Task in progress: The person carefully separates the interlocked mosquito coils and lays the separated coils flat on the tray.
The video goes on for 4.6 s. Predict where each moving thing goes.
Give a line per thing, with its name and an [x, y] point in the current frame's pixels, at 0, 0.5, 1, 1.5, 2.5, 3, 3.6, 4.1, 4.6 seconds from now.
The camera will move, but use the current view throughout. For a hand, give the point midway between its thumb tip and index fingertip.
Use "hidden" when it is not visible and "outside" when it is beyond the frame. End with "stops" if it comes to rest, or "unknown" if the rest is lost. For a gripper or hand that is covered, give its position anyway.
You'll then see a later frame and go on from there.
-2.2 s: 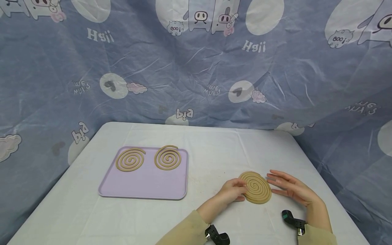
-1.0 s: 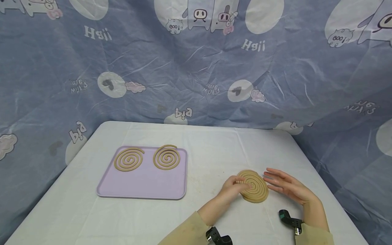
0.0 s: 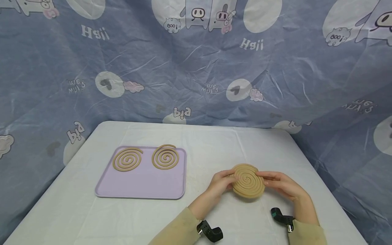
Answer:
tan spiral mosquito coil: [247, 180] [231, 167] [213, 161] [204, 157] [202, 154] [198, 156] [199, 156] [201, 159] [201, 160]
tan spiral mosquito coil: [247, 180] [231, 167] [213, 161] [204, 157] [202, 154] [198, 156] [199, 156] [202, 159] [202, 160]
left hand: [242, 175] [225, 163] [207, 156] [194, 154] [195, 154] [200, 156] [201, 155] [204, 157] [204, 158]
right hand: [265, 179] [250, 166] [230, 157] [224, 151] [217, 152] [211, 154] [207, 154] [207, 159] [208, 161]

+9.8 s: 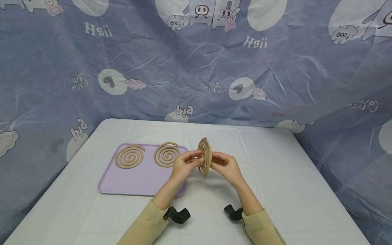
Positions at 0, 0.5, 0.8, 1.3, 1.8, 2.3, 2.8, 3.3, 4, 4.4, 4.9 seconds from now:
tan spiral mosquito coil: [203, 157] [205, 159] [205, 161] [206, 162] stops

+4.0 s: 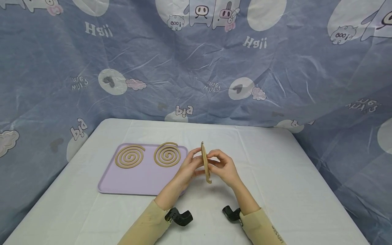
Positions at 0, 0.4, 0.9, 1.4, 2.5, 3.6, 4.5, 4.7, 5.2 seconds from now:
tan spiral mosquito coil: [206, 163] [207, 164] [208, 164] [210, 167] [214, 167] [213, 164] [215, 163] [216, 163] [217, 166]
right hand: [212, 161] [211, 158] [213, 156] [214, 156] [218, 158] [217, 156] [220, 151] [221, 152] [221, 155]

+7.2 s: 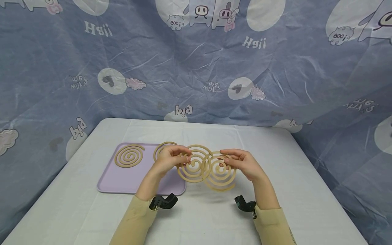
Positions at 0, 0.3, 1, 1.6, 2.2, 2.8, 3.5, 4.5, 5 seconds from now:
tan spiral mosquito coil: [195, 163] [195, 160] [198, 153] [202, 161] [200, 153] [200, 165] [196, 152] [194, 151] [193, 150]
tan spiral mosquito coil: [220, 171] [219, 167] [220, 161] [223, 167] [220, 158] [220, 170] [218, 154] [221, 153] [223, 153]
left hand: [194, 156] [193, 154] [196, 150] [200, 155] [199, 148] [200, 158] [196, 147] [191, 149] [190, 148]
right hand: [228, 157] [228, 153] [229, 150] [229, 154] [230, 146] [230, 157] [232, 145] [236, 148] [237, 145]

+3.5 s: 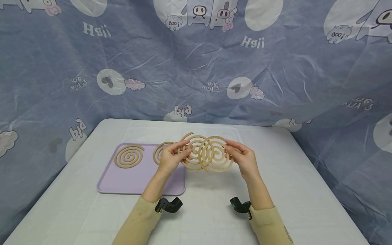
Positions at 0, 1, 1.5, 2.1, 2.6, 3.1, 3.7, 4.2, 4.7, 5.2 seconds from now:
tan spiral mosquito coil: [195, 152] [193, 150] [192, 150] [188, 144] [185, 144] [187, 147] [166, 154] [144, 161] [129, 166] [126, 173]
tan spiral mosquito coil: [217, 154] [220, 153] [222, 153] [223, 149] [222, 151] [217, 152] [206, 169] [188, 165] [176, 164] [168, 170]
left hand: [195, 146] [190, 149] [189, 148] [185, 143] [182, 142] [183, 143] [163, 150] [141, 158] [126, 164] [124, 169]
right hand: [231, 145] [234, 147] [236, 144] [241, 142] [241, 140] [232, 147] [216, 154] [203, 156] [194, 159] [184, 163]

